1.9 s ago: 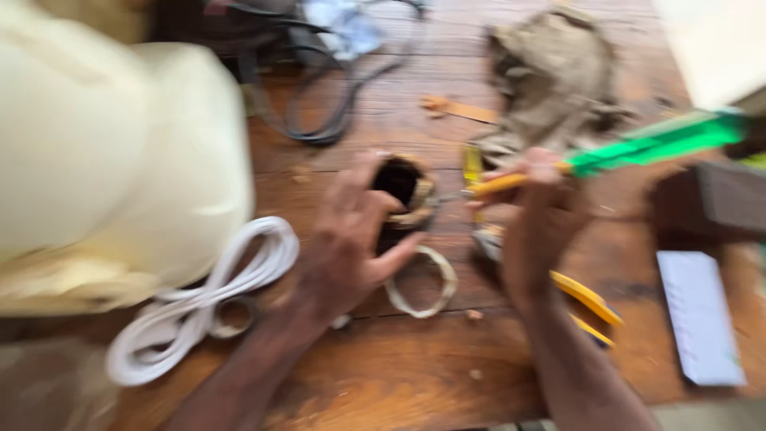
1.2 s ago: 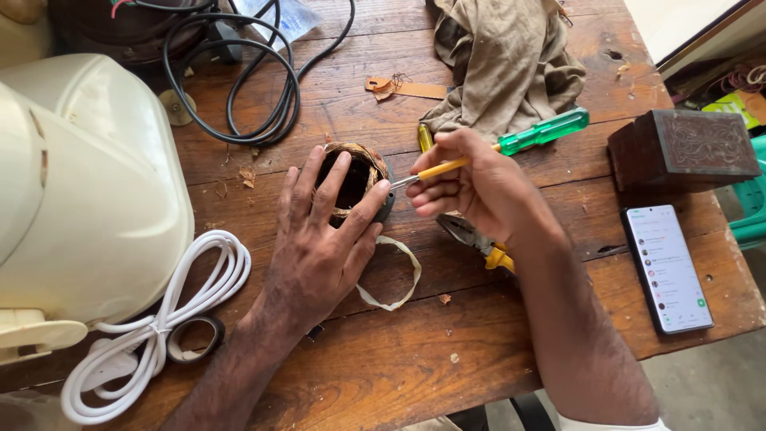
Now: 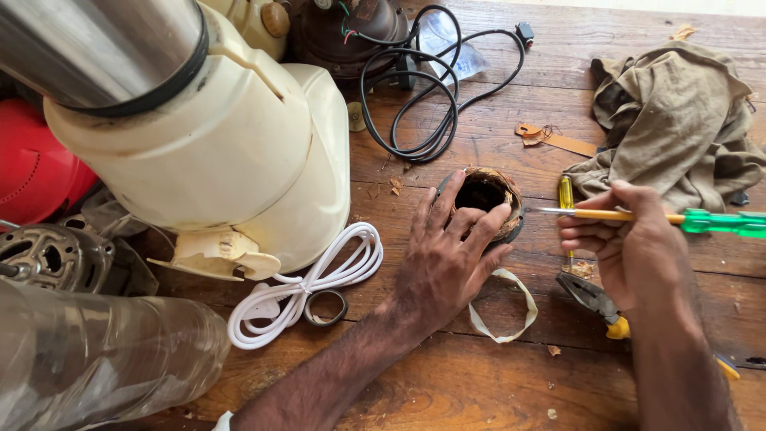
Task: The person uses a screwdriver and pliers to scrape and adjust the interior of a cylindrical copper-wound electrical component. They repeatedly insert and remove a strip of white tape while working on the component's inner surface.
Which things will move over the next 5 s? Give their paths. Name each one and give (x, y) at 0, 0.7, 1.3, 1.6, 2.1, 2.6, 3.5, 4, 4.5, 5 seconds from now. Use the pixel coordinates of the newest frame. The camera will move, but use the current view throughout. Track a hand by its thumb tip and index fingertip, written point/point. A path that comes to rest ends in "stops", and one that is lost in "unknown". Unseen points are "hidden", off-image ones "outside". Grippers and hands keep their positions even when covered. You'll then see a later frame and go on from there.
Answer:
copper-wound motor stator: (483, 206) (473, 201) (475, 193) (487, 194) (519, 234) (505, 228) (497, 225) stops
green-handled screwdriver: (670, 219) (607, 225) (606, 228) (599, 230) (719, 228) (694, 250) (697, 216) (672, 230) (650, 225) (681, 235)
loop of white tape: (503, 305) (503, 305) (503, 305) (503, 305) (541, 301) (517, 307) stops
left hand: (509, 255)/(507, 206) (502, 246)/(489, 197) (496, 232)/(475, 183) (504, 241)/(492, 187) (529, 291)/(530, 237) (514, 283)/(499, 238) (499, 279)/(478, 235) (501, 283)/(480, 235) (508, 283)/(482, 241) (515, 277)/(499, 199)
right hand: (628, 184)/(586, 202) (576, 195)/(552, 207) (583, 189)/(553, 201) (585, 188)/(559, 208) (712, 172)/(657, 215) (681, 188)/(619, 230) (642, 173)/(611, 208) (597, 213)/(584, 218) (581, 207)/(565, 202) (583, 207)/(586, 179)

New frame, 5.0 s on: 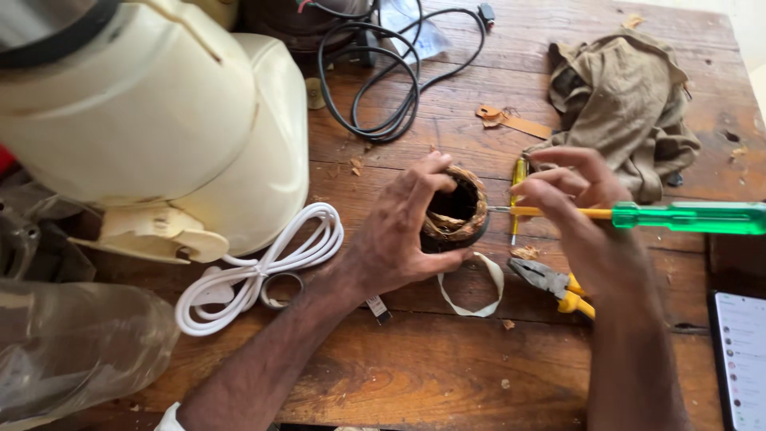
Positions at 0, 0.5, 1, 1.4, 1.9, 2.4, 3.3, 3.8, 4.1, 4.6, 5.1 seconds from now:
green-handled screwdriver: (616, 214) (617, 215) (602, 217) (587, 201) (616, 232) (618, 242) (621, 272) (612, 280) (613, 275) (618, 275) (618, 255)
left hand: (468, 257)/(453, 181) (483, 255)/(459, 161) (485, 228)/(455, 165) (482, 218)/(453, 159) (485, 231)/(463, 186) (490, 232)/(463, 180) (483, 233)/(460, 182) (493, 239)/(461, 181) (491, 236)/(463, 179) stops
right hand: (532, 189)/(534, 162) (753, 198)/(720, 203) (709, 188)/(712, 246) (644, 183)/(661, 229) (727, 215)/(712, 271) (743, 236)/(711, 290) outside/(711, 320) outside/(701, 339) outside/(709, 331) outside/(702, 327) outside/(715, 300)

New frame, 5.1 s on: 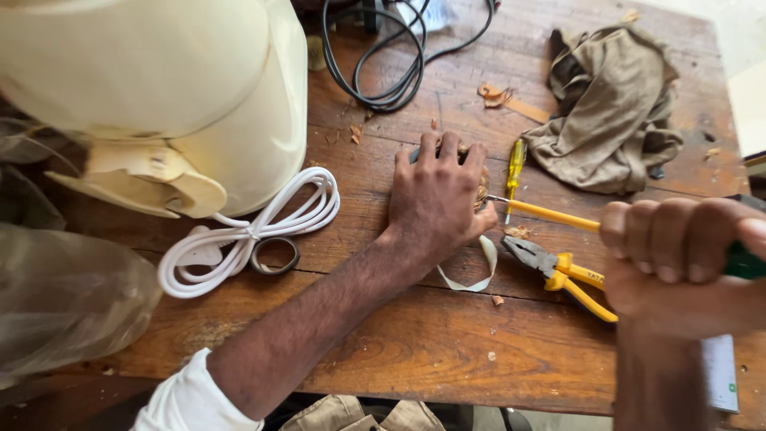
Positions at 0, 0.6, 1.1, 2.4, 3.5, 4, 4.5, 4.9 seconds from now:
copper-wound motor stator: (464, 174) (463, 175) (464, 181) (455, 182) stops
green-handled screwdriver: (616, 230) (597, 217) (571, 195) (564, 149) (579, 149) stops
small yellow tester screwdriver: (513, 175) (513, 175) (513, 175) (513, 175) (554, 141) (529, 154) (505, 138) (487, 123)
left hand: (492, 206)/(469, 149) (488, 207)/(471, 151) (487, 214)/(469, 156) (476, 215)/(453, 196) (473, 215)/(452, 191) (473, 216)/(454, 188) (475, 220)/(455, 189) (475, 224)/(454, 188)
right hand: outside/(704, 272) (647, 205)/(649, 243) (663, 138)/(652, 211) (583, 125)/(588, 122) (542, 144)/(582, 94) (513, 159)/(546, 116) (488, 138)/(523, 84) (474, 131)/(504, 64)

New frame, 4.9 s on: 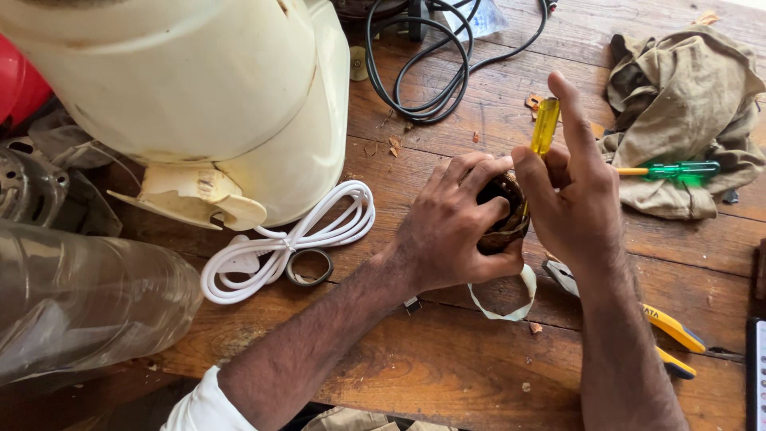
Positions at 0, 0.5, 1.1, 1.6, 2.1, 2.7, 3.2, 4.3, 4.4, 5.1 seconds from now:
copper-wound motor stator: (500, 211) (497, 218) (495, 217) (495, 214) (491, 214) (495, 215) (500, 212) (505, 207) (507, 206) (489, 166)
small yellow tester screwdriver: (539, 146) (548, 152) (545, 172) (520, 146) outside outside (582, 203) (562, 209) (563, 209) (538, 164)
left hand: (518, 251)/(497, 211) (513, 255)/(496, 208) (517, 250)/(502, 208) (511, 251)/(501, 212) (515, 245)/(488, 223) (515, 246)/(504, 204) (505, 240)/(493, 226) (509, 243)/(503, 230) (515, 241)/(507, 230) (498, 207)/(481, 187)
right hand: (523, 153)/(561, 82) (526, 161)/(581, 105) (521, 191)/(564, 124) (508, 163)/(536, 105) outside outside (572, 194)/(588, 172) (551, 209)/(576, 177) (550, 209)/(577, 178) (532, 165)/(546, 149)

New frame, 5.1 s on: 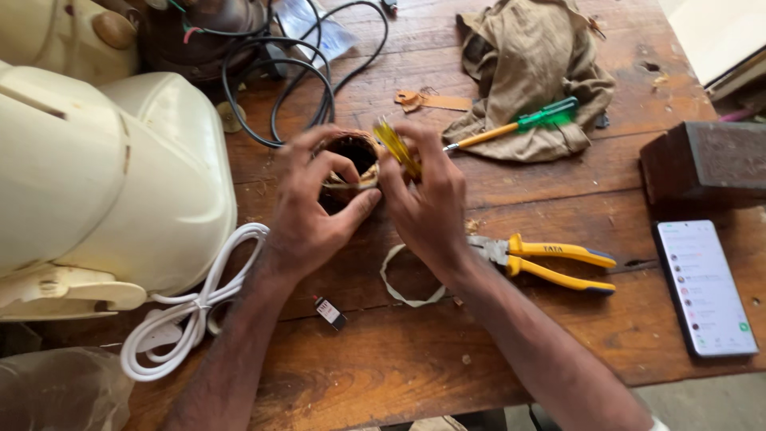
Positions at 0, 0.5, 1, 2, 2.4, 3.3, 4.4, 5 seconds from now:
small yellow tester screwdriver: (397, 150) (386, 150) (390, 146) (389, 148) (405, 133) (442, 125) (447, 134) (445, 136)
left hand: (374, 200)/(349, 188) (370, 186)/(358, 185) (374, 184)/(364, 173) (370, 179)/(355, 169) (366, 179)/(358, 178) (387, 185)/(359, 185) (386, 190)/(359, 184) (356, 194)/(345, 184)
right hand: (388, 153)/(396, 135) (378, 155)/(384, 134) (382, 150)/(389, 130) (380, 153)/(388, 134) (399, 140)/(405, 130) (431, 116)/(479, 88) (445, 116)/(477, 105) (444, 117)/(476, 105)

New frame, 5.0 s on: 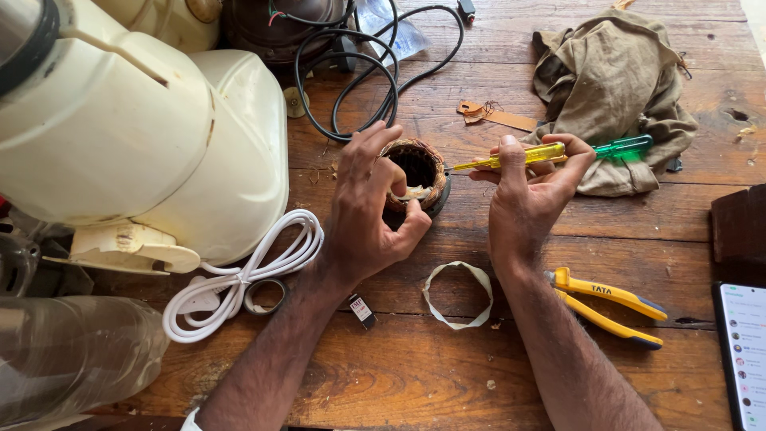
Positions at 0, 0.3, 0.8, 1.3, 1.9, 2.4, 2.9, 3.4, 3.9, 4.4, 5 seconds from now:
left hand: (408, 203)/(400, 192) (404, 196)/(396, 192) (397, 186)/(388, 187) (377, 174)/(379, 171) (369, 169)/(378, 168) (348, 158)/(366, 157) (359, 158)/(365, 155) (380, 163)/(363, 145) (368, 161)/(355, 143) (362, 150)/(361, 141) (442, 202)/(415, 177)

